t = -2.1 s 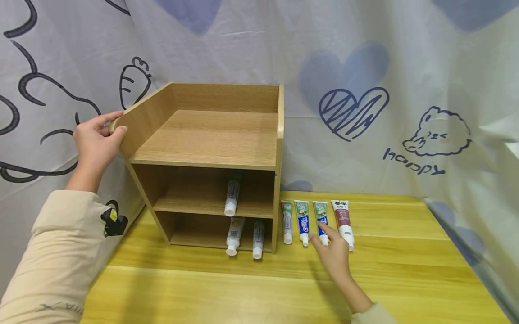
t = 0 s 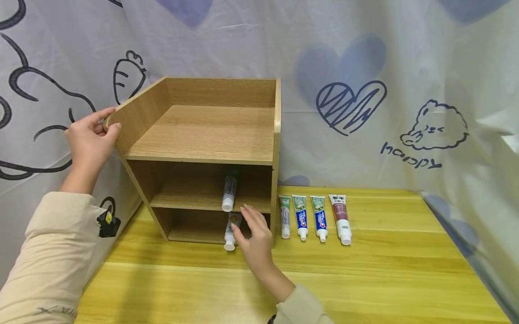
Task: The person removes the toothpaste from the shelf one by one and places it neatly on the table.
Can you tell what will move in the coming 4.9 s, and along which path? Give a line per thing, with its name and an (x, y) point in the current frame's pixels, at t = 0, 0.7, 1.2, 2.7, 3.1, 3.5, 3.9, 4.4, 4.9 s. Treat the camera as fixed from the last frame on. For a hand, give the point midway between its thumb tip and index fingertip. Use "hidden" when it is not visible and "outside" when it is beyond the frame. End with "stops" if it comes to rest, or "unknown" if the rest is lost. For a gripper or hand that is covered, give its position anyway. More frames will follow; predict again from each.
white and green toothpaste tube: (230, 189) (230, 189) (230, 189) (229, 192) (231, 193) (234, 198) (238, 201) (245, 204) (248, 206)
right hand: (236, 214) (226, 205) (223, 201) (236, 201) (240, 203) (245, 207) (251, 209) (260, 211) (267, 210)

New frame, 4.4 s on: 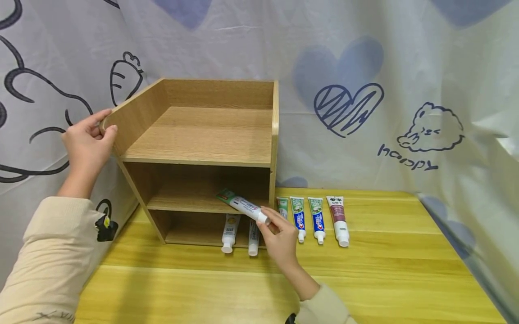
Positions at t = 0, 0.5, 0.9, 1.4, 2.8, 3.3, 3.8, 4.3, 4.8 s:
white and green toothpaste tube: (242, 206) (246, 208) (249, 210) (258, 218) (314, 233) (329, 229) (343, 226) (356, 224) (365, 219)
right hand: (258, 213) (265, 213) (271, 213) (284, 217) (335, 229) (348, 226) (359, 226) (368, 224) (373, 219)

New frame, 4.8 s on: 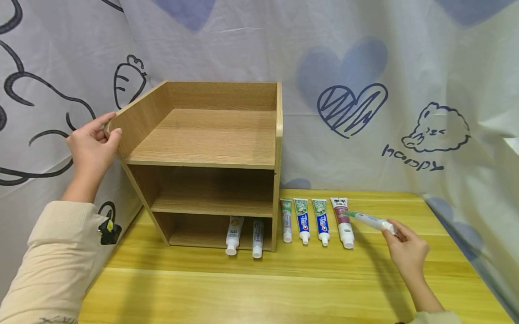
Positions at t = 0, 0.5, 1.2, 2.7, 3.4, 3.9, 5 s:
right hand: (378, 221) (378, 218) (372, 218) (363, 232) (363, 226) (354, 225) (334, 237)

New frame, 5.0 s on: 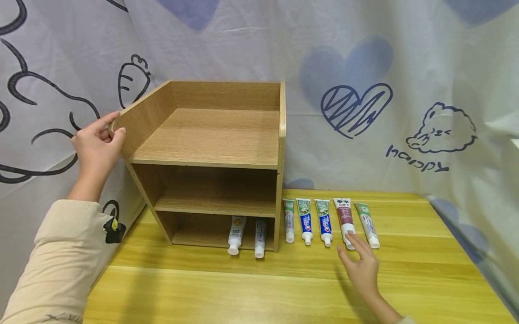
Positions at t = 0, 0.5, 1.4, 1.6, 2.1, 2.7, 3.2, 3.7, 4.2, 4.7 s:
right hand: (337, 238) (322, 244) (295, 251) (288, 251) (269, 251) (253, 249) (254, 246) (256, 244) stops

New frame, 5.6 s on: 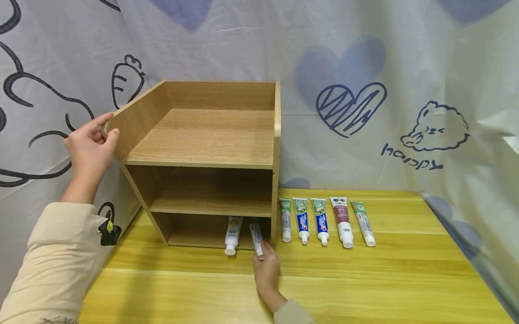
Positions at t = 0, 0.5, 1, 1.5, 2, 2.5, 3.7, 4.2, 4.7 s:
white and green toothpaste tube: (256, 238) (256, 238) (259, 239) (261, 240) (267, 245) (269, 246) (286, 256) (297, 254) (312, 245)
right hand: (257, 243) (259, 244) (264, 243) (267, 243) (275, 245) (282, 244) (303, 246) (314, 244) (328, 238)

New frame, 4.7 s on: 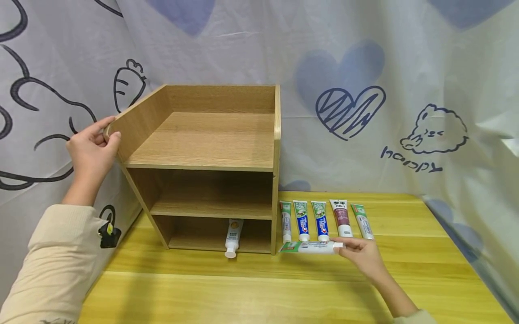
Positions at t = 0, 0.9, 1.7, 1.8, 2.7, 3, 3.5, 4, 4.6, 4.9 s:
white and green toothpaste tube: (312, 248) (335, 233) (360, 227) (366, 227) (399, 234) (400, 235) (399, 233) (393, 229) (388, 226) (387, 225)
right hand: (328, 240) (350, 231) (373, 226) (377, 227) (405, 235) (406, 237) (403, 235) (396, 234) (391, 236) (390, 235)

